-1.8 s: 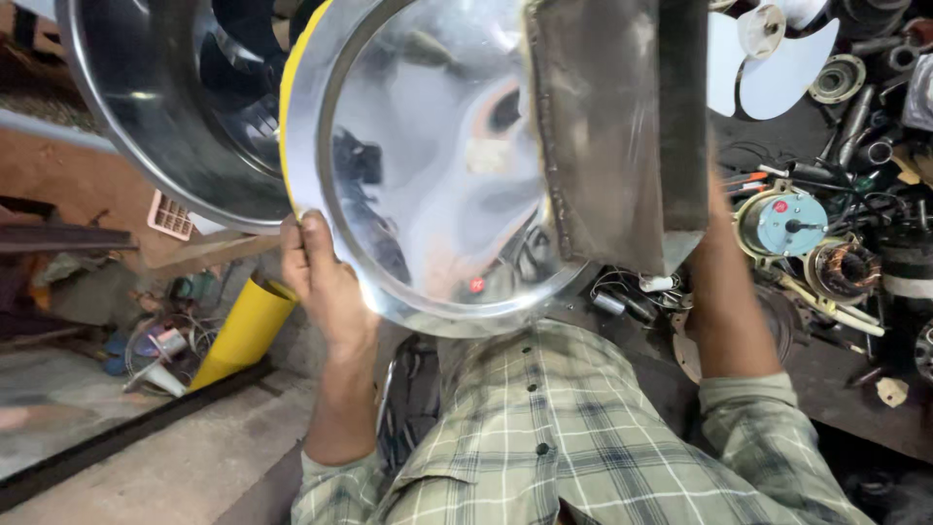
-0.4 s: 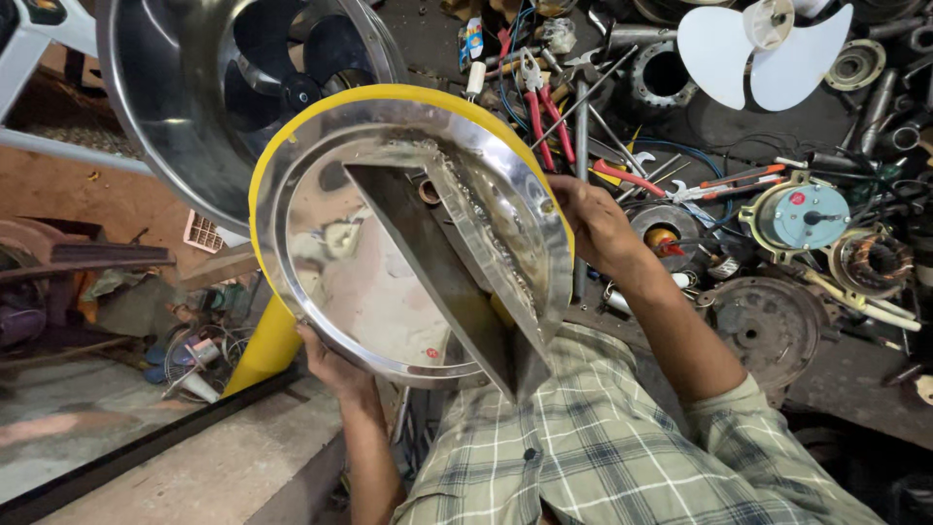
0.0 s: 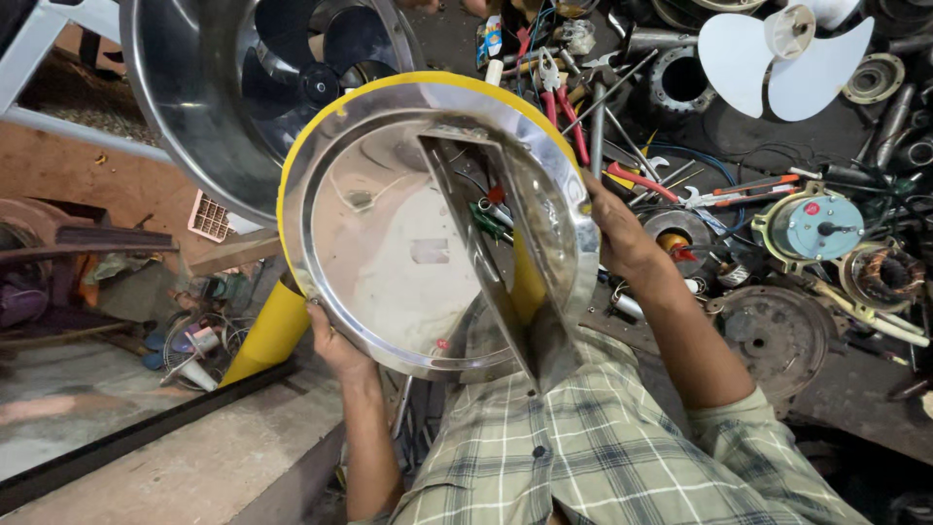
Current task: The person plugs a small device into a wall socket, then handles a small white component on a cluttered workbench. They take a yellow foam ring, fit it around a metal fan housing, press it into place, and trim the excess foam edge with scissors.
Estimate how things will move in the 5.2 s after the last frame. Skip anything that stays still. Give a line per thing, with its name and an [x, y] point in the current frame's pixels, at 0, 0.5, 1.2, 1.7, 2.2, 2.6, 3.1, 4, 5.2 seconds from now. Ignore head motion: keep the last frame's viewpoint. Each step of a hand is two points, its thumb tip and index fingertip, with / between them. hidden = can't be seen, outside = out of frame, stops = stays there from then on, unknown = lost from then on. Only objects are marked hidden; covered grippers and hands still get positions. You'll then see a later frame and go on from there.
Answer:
round steel lid with rectangular chute: [437, 233] [440, 226] [433, 192] [665, 201] [635, 222] [626, 201] [623, 195] [625, 167] [625, 155]
yellow foam ring with wide opening: [430, 79] [388, 73] [295, 100] [691, 218] [649, 225] [643, 208] [633, 212] [645, 176] [636, 173]
left hand: [309, 305]/[328, 274] [301, 297]/[316, 264] [295, 286]/[295, 275] [625, 361]/[651, 325] [592, 361]/[616, 336] [569, 328]/[591, 310] [555, 299]/[575, 288] [559, 299]/[568, 253] [567, 285]/[570, 251]
right hand: [605, 204]/[556, 174] [575, 209]/[550, 183] [586, 203]/[575, 188] [646, 205]/[605, 181] [669, 205]/[638, 187] [676, 199]/[652, 183] [731, 226]/[716, 212] [586, 299]/[574, 272] [584, 302]/[569, 293]

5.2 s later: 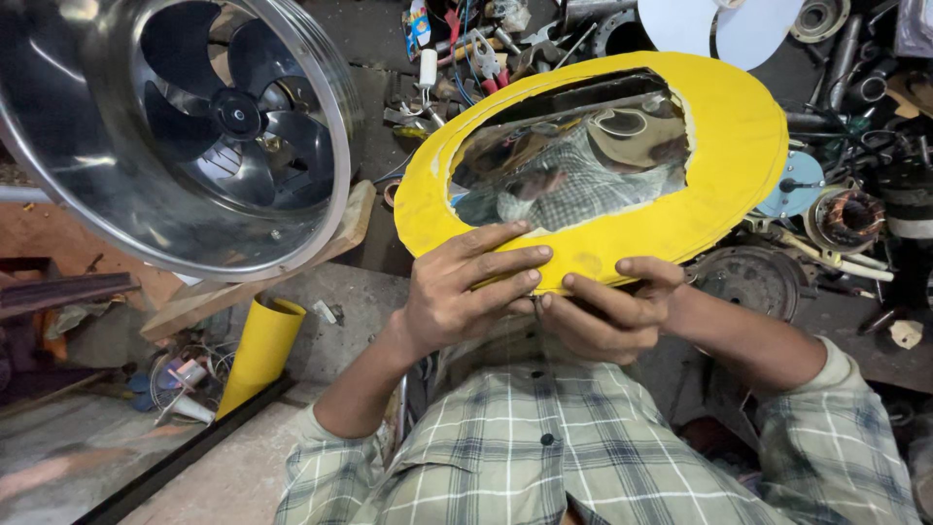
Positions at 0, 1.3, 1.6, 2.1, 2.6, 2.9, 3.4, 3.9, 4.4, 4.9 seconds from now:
round steel lid with rectangular chute: [576, 160] [564, 244] [573, 236] stops
yellow foam ring with wide opening: [590, 175] [571, 235] [584, 228] [575, 186] [615, 159] [760, 151] [766, 177] [606, 195] [597, 194] [802, 135]
yellow foam ring with smaller D-shaped opening: hidden hidden hidden [564, 188] [581, 171] [580, 176] [549, 149] [544, 198] [541, 187] [558, 192]
left hand: [537, 303]/[534, 271] [504, 419]/[521, 373] [423, 206]/[417, 180] [394, 163]/[404, 151] [462, 140]/[465, 121] [452, 141]/[443, 109] [395, 135]/[381, 105] [507, 369]/[519, 324] [411, 153]/[398, 130] [433, 138]/[429, 103]
right hand: [557, 314]/[541, 308] [728, 199]/[724, 197] [750, 187]/[748, 185] [736, 148]/[741, 147] [809, 135]/[795, 136] outside/[922, 178] outside/[912, 220] [753, 254]/[741, 249] [761, 241]/[745, 233] [792, 44]/[780, 37]

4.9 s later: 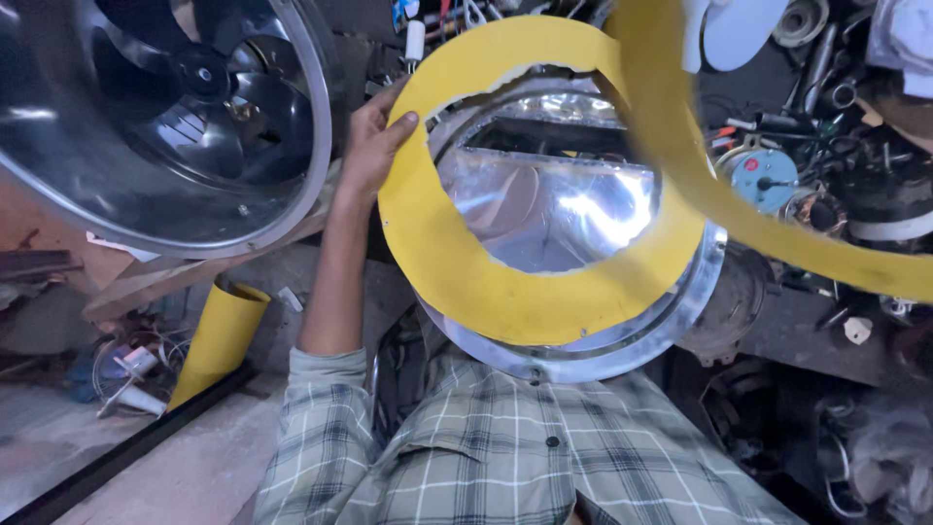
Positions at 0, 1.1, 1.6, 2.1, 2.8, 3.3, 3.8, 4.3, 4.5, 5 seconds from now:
yellow foam ring with wide opening: [787, 131] [546, 217] [549, 199] [544, 205] [560, 176] [554, 209] [553, 223] [548, 224] [548, 224] [549, 217]
yellow foam ring with smaller D-shaped opening: [542, 181] [549, 209] [551, 193] [547, 200] [562, 177] [555, 206] [551, 221] stops
left hand: [417, 118]/[414, 80] [409, 61]/[444, 73] [468, 108]/[457, 61] [476, 107]/[456, 62] [504, 75]/[496, 25] [511, 98]/[502, 50] [499, 109]/[484, 71] [476, 105]/[470, 82] [476, 104]/[471, 82] [488, 111]/[473, 63]
right hand: [785, 39]/[771, 33] [533, 110]/[514, 38] [555, 62]/[565, 27] [613, 82]/[638, 68] [684, 50]/[688, 58] [671, 96]/[682, 96] [657, 108]/[674, 121] [654, 107]/[661, 115] [654, 109]/[660, 119] [661, 104]/[664, 119]

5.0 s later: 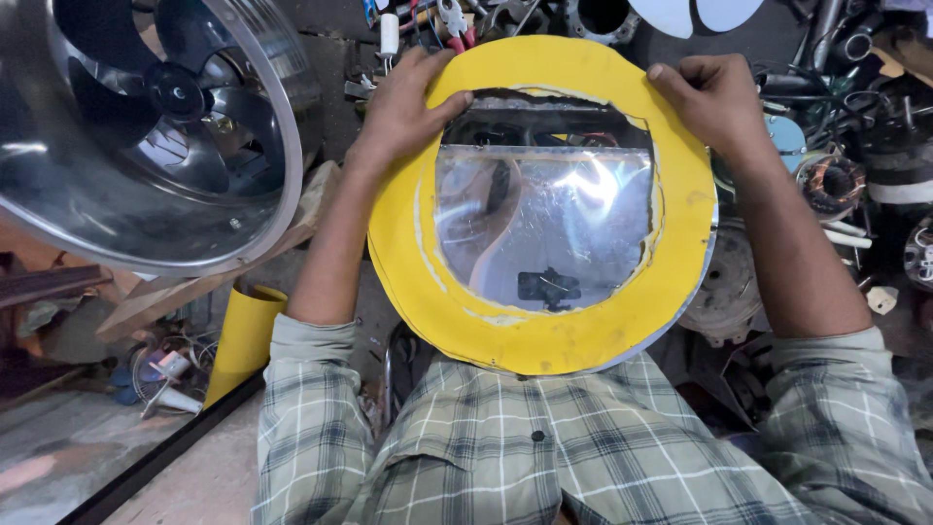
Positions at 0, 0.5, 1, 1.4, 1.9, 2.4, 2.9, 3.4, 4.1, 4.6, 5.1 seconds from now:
round steel lid with rectangular chute: [548, 216] [548, 216] [549, 214] [552, 200] [523, 56] [473, 73] [427, 90] stops
yellow foam ring with wide opening: [542, 204] [545, 181] [484, 73] [239, 65] [131, 141] [196, 144] [199, 170] [318, 133] [491, 87] [492, 80] [473, 109]
yellow foam ring with smaller D-shaped opening: [542, 203] [545, 184] [483, 76] [241, 64] [133, 134] [197, 138] [200, 164] [324, 127] [488, 86] [453, 87] [457, 101]
left hand: [470, 101]/[450, 51] [463, 68]/[449, 18] [247, 12]/outside outside outside [89, 319]/[110, 282] [120, 329]/[133, 296] [252, 262]/[259, 253] [437, 205]/[438, 200] [497, 174]/[476, 145] [521, 113]/[528, 98]
right hand: [653, 75]/[659, 90] [684, 62]/[671, 78] [684, 154]/[690, 165] [680, 149]/[662, 141] outside unknown

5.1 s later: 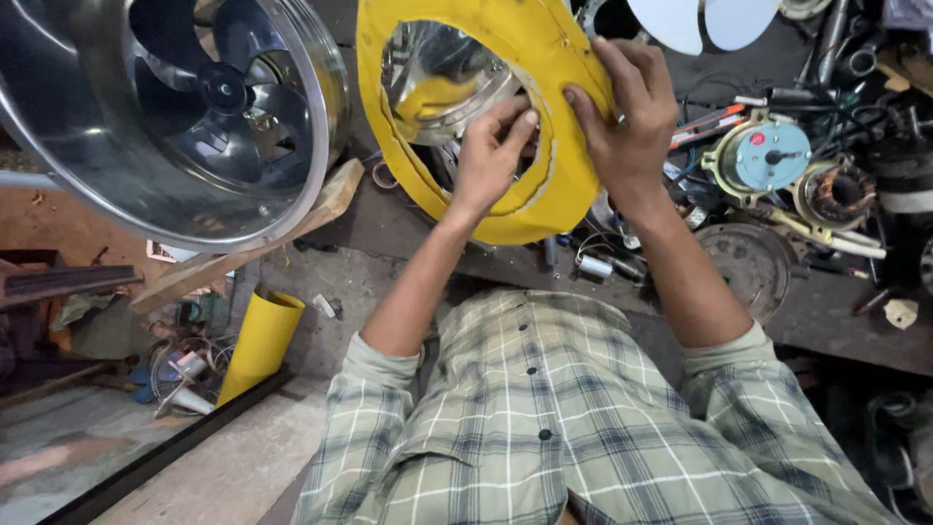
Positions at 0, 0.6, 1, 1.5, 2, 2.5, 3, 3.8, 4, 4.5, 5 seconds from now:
yellow foam ring with wide opening: [488, 109] [495, 96] [495, 120] [466, 66] [473, 54] [478, 43] [462, 5] [504, 67] [532, 87] [552, 100] [563, 111]
yellow foam ring with smaller D-shaped opening: [474, 102] [459, 81] [451, 94] stops
large metal scissors: hidden hidden hidden hidden hidden hidden [602, 227] [620, 192] [643, 179] [666, 173] [674, 176]
left hand: [533, 116]/[541, 104] [523, 48]/[466, 6] [514, 93]/[521, 70] [381, 14]/[385, 20] unknown
right hand: [569, 86]/[597, 40] [600, 63]/[623, 23] [611, 67]/[613, 47] [607, 90]/[600, 83] [505, 197]/[500, 183] [491, 186]/[499, 154] [616, 266]/[629, 230] [598, 246]/[590, 202] [626, 236]/[609, 192] [651, 242]/[631, 200] [645, 241]/[648, 202]

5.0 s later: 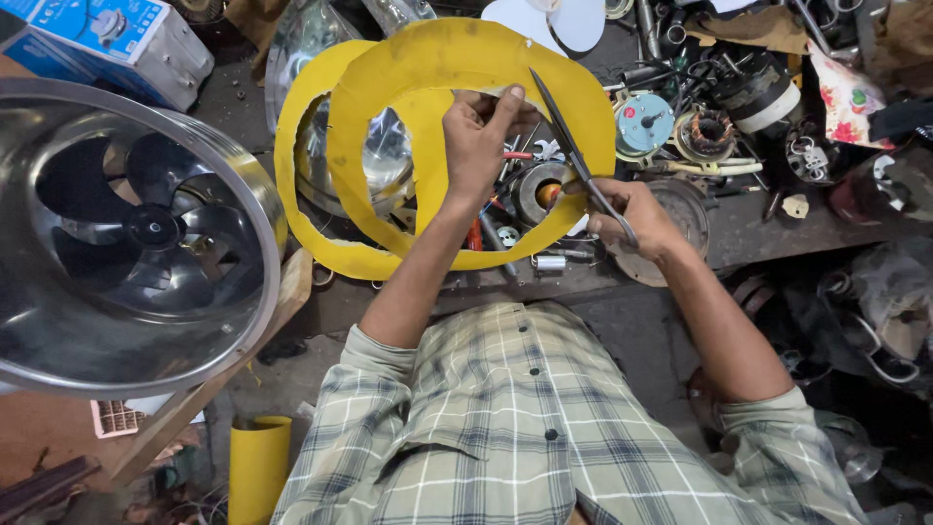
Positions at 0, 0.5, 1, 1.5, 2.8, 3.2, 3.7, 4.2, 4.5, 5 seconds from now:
yellow foam ring with wide opening: [471, 143] [479, 144] [480, 157] [476, 149] [467, 144] [468, 144] [463, 146] [460, 149] [458, 150] [452, 151]
large metal scissors: [580, 163] [591, 159] [594, 165] [595, 160] [601, 157] [604, 160] [600, 163] [596, 160] [595, 159] [588, 158]
left hand: [516, 91]/[522, 94] [521, 92]/[525, 94] [509, 95]/[519, 97] [501, 85]/[514, 92] [510, 97]/[526, 111] [510, 101]/[524, 114] [511, 107]/[526, 111] [512, 113]/[525, 113] stops
right hand: [581, 224]/[570, 192] [600, 225]/[585, 189] [601, 229]/[592, 184] [607, 225]/[595, 185] [628, 218]/[600, 186] [622, 227]/[620, 201] [618, 221]/[603, 178] [613, 221]/[598, 178] stops

